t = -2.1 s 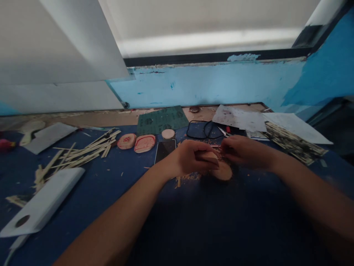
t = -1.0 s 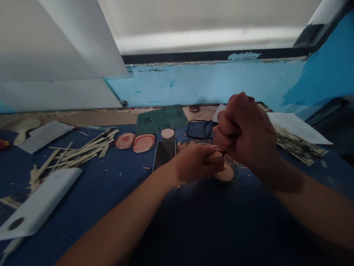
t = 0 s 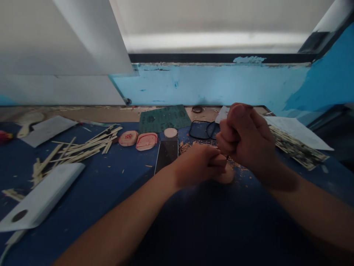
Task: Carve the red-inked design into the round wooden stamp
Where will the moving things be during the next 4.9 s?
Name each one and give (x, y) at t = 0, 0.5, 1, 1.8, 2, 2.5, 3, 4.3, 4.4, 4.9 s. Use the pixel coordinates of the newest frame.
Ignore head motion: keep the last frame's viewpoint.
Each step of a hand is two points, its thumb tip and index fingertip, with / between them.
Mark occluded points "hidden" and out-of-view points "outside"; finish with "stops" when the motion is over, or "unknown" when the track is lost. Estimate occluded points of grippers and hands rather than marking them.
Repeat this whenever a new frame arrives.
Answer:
thin carving chisel: (228, 157) (225, 158) (223, 160) (222, 160) (227, 156) (232, 160) hidden (227, 166) (227, 165) (229, 163)
left hand: (222, 170)/(212, 171) (211, 172)/(207, 175) (211, 172)/(206, 175) (211, 171)/(206, 174) (217, 166)/(218, 173) (223, 176)/(223, 156) (224, 179)/(217, 168) (224, 174)/(216, 161) (225, 175)/(216, 160) (225, 184)/(218, 158)
right hand: (231, 103)/(237, 128) (225, 116)/(228, 138) (237, 112)/(238, 135) (235, 111)/(237, 134) (228, 110)/(236, 133) (227, 125)/(233, 140) (222, 145)/(239, 164) (228, 132)/(240, 156) (229, 131)/(242, 155) (232, 129)/(243, 153)

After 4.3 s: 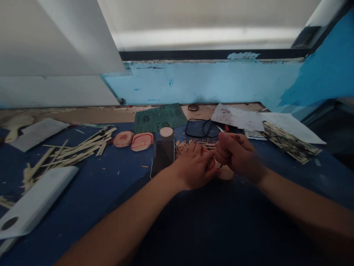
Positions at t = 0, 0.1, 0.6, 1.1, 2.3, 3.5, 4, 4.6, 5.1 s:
left hand: (220, 172)/(213, 159) (222, 172)/(213, 158) (222, 182)/(214, 156) (220, 180)/(214, 157) stops
right hand: (222, 130)/(235, 153) (223, 129)/(236, 152) (226, 127)/(238, 150) (218, 130)/(229, 153) (216, 131)/(227, 152) (215, 132)/(228, 153) (214, 133)/(226, 153) (215, 133)/(227, 153) (210, 137)/(226, 151)

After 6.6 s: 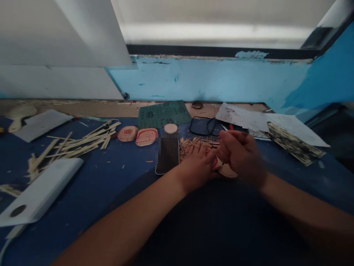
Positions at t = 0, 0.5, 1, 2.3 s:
right hand: (218, 129)/(228, 149) (216, 130)/(227, 150) (215, 130)/(225, 149) (224, 146)/(225, 144)

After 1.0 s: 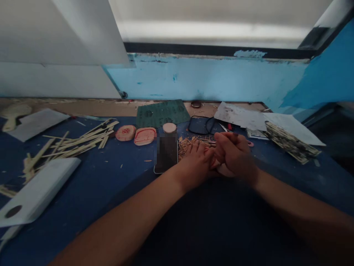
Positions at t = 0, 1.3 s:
right hand: (214, 131)/(224, 149) (223, 146)/(224, 144)

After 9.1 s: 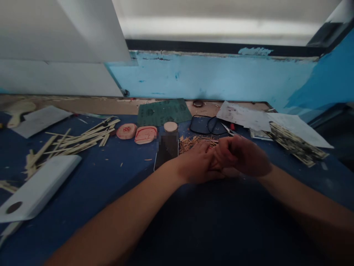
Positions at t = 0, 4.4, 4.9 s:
wood-handled carving knife: hidden (240, 148) (235, 140)
right hand: (235, 133)/(234, 162) (218, 140)/(230, 160) (231, 131)/(235, 153)

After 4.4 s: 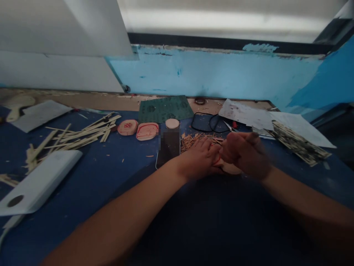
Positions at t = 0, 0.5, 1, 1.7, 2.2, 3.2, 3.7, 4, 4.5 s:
wood-handled carving knife: (243, 143) (238, 135) (240, 142) (245, 147) (245, 143) (237, 135) (235, 157) hidden hidden
right hand: (222, 136)/(232, 156) (235, 127)/(238, 149) (236, 132)/(245, 153) (222, 141)/(232, 164) (227, 134)/(238, 156) (236, 129)/(239, 125) (244, 124)/(255, 149) (241, 136)/(246, 156) (231, 132)/(243, 152)

